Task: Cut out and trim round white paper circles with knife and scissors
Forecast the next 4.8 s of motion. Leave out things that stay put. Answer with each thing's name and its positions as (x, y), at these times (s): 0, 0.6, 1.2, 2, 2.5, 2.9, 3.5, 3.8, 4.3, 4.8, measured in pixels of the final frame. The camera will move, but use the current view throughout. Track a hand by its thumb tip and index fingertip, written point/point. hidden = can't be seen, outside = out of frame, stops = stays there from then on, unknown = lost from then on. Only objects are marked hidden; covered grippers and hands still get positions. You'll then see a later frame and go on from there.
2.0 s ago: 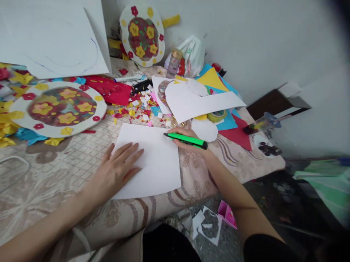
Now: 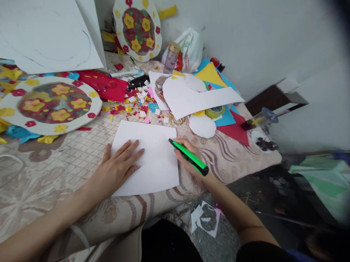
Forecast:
white paper sheet: (145, 157) (145, 157) (146, 157) (142, 167) stops
green utility knife: (189, 156) (193, 159) (196, 163) (196, 157) (198, 168) (196, 172) (198, 175) (198, 175) (198, 180) (198, 184)
left hand: (137, 164)/(143, 152) (138, 165)/(143, 152) (138, 165)/(143, 152) (139, 167)/(141, 158) (143, 176)/(150, 162) stops
right hand: (176, 151)/(174, 144) (181, 154)/(175, 145) (182, 157)/(179, 148) (183, 154)/(177, 147) (184, 162)/(180, 152) (179, 161)/(178, 153) (181, 166)/(178, 157) (183, 166)/(179, 157) unknown

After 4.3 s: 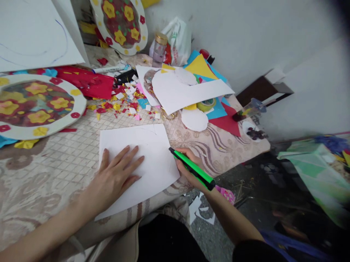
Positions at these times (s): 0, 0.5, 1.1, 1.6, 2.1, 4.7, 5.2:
white paper sheet: (136, 166) (136, 167) (134, 156) (128, 162) (127, 161) (127, 167) (127, 168)
green utility knife: (192, 173) (192, 177) (192, 151) (182, 144) (172, 137) hidden hidden
left hand: (138, 175)/(143, 160) (138, 173)/(144, 159) (131, 169)/(138, 156) (96, 140)/(96, 131) (107, 145)/(106, 131) (132, 170)/(140, 152) (132, 170)/(141, 153)

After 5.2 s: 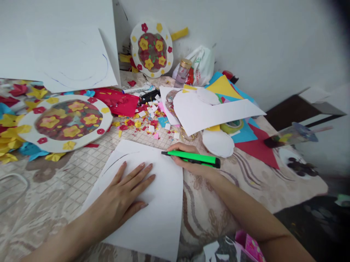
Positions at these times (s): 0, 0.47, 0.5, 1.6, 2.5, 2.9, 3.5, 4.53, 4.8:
green utility knife: hidden (192, 161) (192, 163) (198, 169) (202, 175) (204, 178) (203, 187) (205, 178) (204, 180)
left hand: (145, 198)/(156, 178) (145, 198)/(156, 178) (145, 198)/(156, 178) (146, 199)/(156, 178) (145, 198)/(157, 178) (146, 199)/(157, 178) (147, 198)/(157, 178) (149, 205)/(160, 183) (149, 204)/(159, 184)

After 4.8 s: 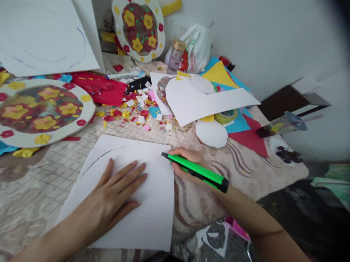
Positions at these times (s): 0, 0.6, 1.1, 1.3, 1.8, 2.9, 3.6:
white paper sheet: (126, 191) (125, 190) (125, 190) (125, 190) (125, 190) (120, 186) (120, 187)
green utility knife: (195, 171) (200, 177) (201, 182) (203, 182) (206, 158) (193, 155) (193, 157)
right hand: (174, 163)/(169, 159) (175, 168)/(171, 163) (178, 171)/(172, 168) (180, 172)/(175, 172) (182, 156)/(178, 150) (169, 156)/(166, 152) (169, 157)/(164, 154)

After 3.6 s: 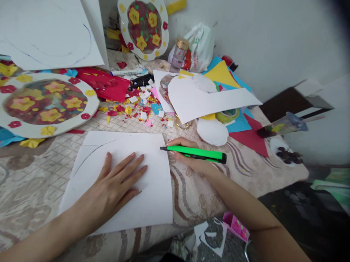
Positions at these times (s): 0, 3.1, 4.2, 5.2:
white paper sheet: (122, 179) (121, 178) (121, 179) (113, 183)
green utility knife: (194, 153) (195, 160) (198, 155) (189, 158)
left hand: (139, 189)/(149, 170) (139, 189)/(148, 169) (135, 189)/(147, 168) (125, 185)/(142, 166)

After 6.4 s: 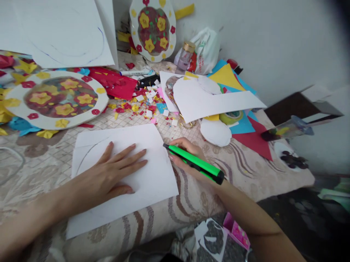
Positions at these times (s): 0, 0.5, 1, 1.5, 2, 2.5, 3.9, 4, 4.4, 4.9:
white paper sheet: (121, 173) (126, 172) (127, 172) (128, 171) (129, 170) (129, 168) (132, 167) stops
green utility knife: (194, 162) (198, 166) (204, 175) (205, 173) (205, 172) (202, 163) (207, 165) (207, 166) (203, 166) (210, 168)
left hand: (134, 188)/(149, 162) (142, 184)/(153, 159) (144, 180)/(152, 158) (137, 186)/(153, 164) (140, 189)/(154, 165) (135, 184)/(151, 165) (141, 181)/(151, 158) stops
right hand: (170, 157)/(170, 147) (175, 158)/(176, 151) (179, 164)/(178, 160) (180, 163)/(180, 161) (180, 161)/(180, 160) (181, 156)/(179, 152) (184, 155)/(183, 152) (184, 155)/(183, 152) (181, 155)/(181, 152) (185, 159)/(184, 158)

